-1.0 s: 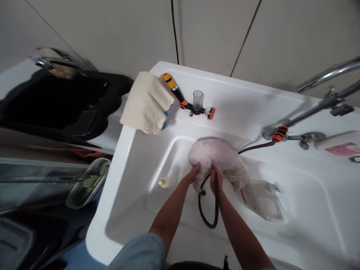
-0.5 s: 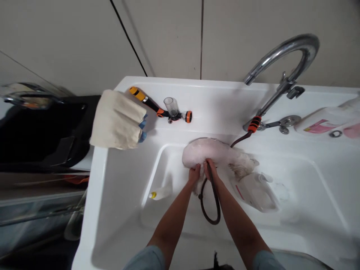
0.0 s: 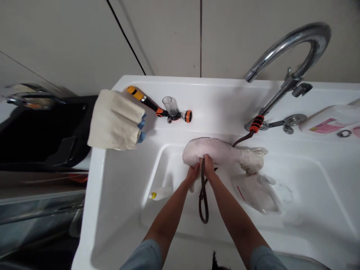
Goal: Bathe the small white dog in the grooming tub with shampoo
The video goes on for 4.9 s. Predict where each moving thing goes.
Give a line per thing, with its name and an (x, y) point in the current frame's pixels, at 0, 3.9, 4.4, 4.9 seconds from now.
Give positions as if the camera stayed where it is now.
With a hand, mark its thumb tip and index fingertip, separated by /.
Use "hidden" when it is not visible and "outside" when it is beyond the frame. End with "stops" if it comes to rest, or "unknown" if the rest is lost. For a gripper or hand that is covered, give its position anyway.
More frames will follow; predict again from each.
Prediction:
dark brown rubber hose: (206, 202) (216, 197) stops
right hand: (200, 159)/(202, 161) (208, 158)/(206, 160) (210, 156)/(205, 158) unknown

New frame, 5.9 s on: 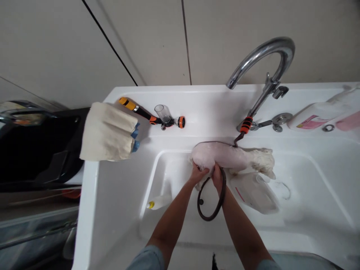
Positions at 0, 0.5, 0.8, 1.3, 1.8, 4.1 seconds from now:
dark brown rubber hose: (213, 202) (209, 205) (213, 208) (212, 210) (211, 210) (209, 209)
left hand: (209, 168)/(198, 158) (211, 163)/(209, 167) (211, 166)/(209, 169) (209, 165)/(209, 171) (209, 166)/(208, 172) (210, 169)/(213, 172)

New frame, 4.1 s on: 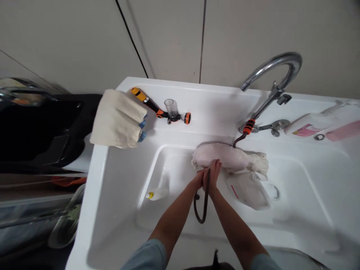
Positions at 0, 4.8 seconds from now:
dark brown rubber hose: (205, 204) (212, 225)
left hand: (209, 166)/(212, 169) (202, 197)/(194, 187)
right hand: (204, 172)/(210, 164) (207, 165)/(205, 166)

